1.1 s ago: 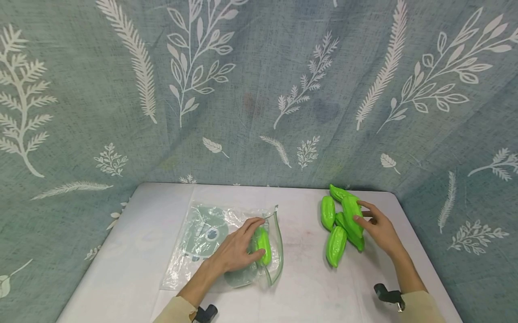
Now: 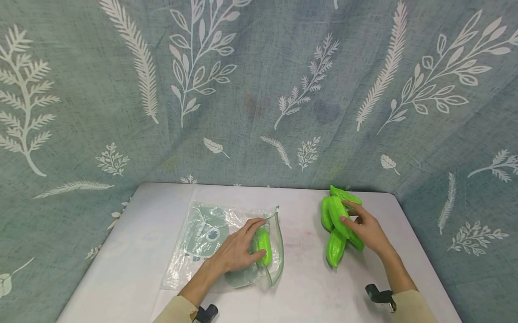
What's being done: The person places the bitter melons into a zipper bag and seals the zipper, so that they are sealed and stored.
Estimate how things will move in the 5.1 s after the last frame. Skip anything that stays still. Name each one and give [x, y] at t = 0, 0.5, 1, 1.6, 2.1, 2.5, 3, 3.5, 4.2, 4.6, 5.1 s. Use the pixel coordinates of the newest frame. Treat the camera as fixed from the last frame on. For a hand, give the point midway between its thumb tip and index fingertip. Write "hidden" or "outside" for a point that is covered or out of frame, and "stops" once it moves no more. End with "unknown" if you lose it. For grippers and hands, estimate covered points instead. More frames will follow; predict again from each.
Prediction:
green bitter melon: [339, 217] [334, 218] [328, 219] [323, 220] [316, 222] [310, 224] [304, 227] [295, 232] [288, 237] [283, 240] [278, 242]
right hand: [326, 209] [321, 209] [314, 210] [309, 212] [303, 213] [297, 216] [290, 220] [281, 225] [274, 228] [269, 232] [263, 235]

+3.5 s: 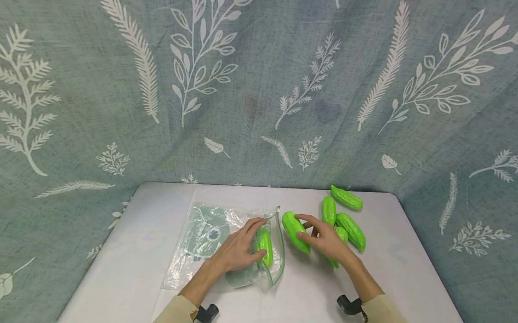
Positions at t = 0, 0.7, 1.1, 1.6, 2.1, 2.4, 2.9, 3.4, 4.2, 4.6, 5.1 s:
green bitter melon: [295, 232] [289, 237] [284, 240] [279, 242] [277, 244] [276, 246] [273, 248] [272, 247] [268, 247] [266, 247] [263, 247]
green bitter melon: [265, 247] [265, 247] [265, 247] [265, 247] [265, 247] [261, 248] [258, 248] [257, 248] [254, 249] hidden hidden
right hand: [282, 225] [275, 228] [270, 232] [264, 234] [262, 236] [260, 237] [261, 238] stops

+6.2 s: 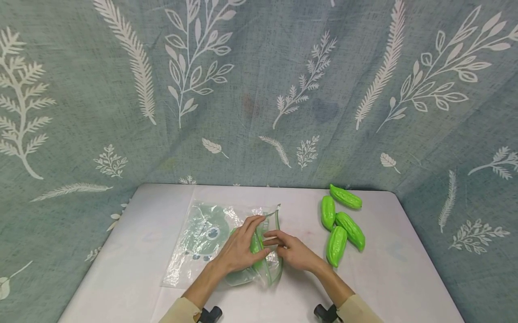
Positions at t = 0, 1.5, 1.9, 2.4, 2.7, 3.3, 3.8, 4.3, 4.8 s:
right hand: [256, 241] [273, 231] [282, 224] [300, 219] [308, 218] [328, 216] [334, 217] [332, 221] [332, 221]

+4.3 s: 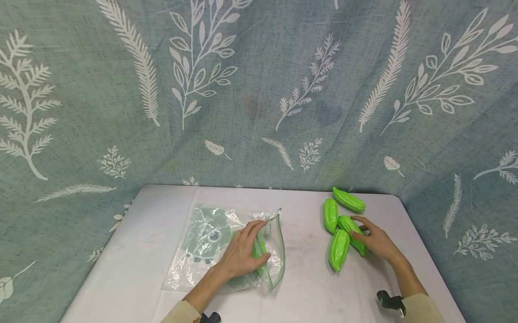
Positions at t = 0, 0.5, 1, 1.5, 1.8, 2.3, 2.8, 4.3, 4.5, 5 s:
green bitter melon: [353, 234] [353, 234] [353, 235] [353, 233] [355, 232] [356, 231] [355, 229] [350, 227] [350, 226] [346, 224]

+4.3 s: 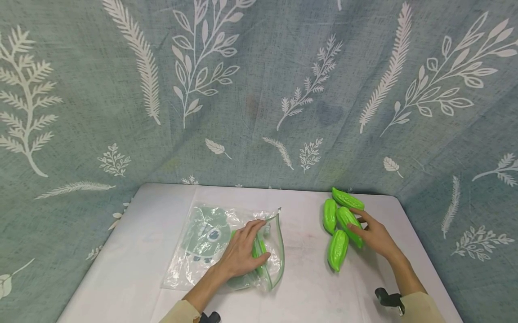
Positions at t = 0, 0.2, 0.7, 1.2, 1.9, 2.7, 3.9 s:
green bitter melon: [350, 227] [350, 226] [346, 224] [343, 223] [340, 222] [333, 224] [322, 224]
right hand: [334, 216] [334, 216] [331, 214] [328, 213] [325, 213] [316, 214] [304, 214]

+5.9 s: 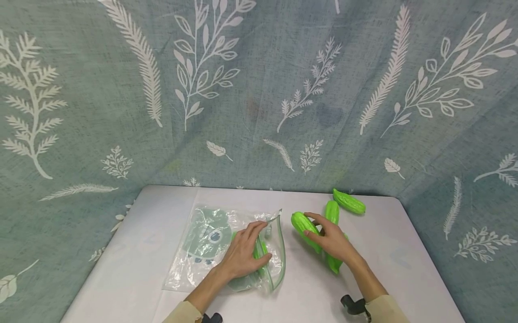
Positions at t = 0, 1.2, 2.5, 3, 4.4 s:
green bitter melon: [307, 232] [297, 239] [287, 243] [278, 247] [273, 249]
right hand: [289, 222] [278, 229] [270, 232] [261, 236] [260, 239]

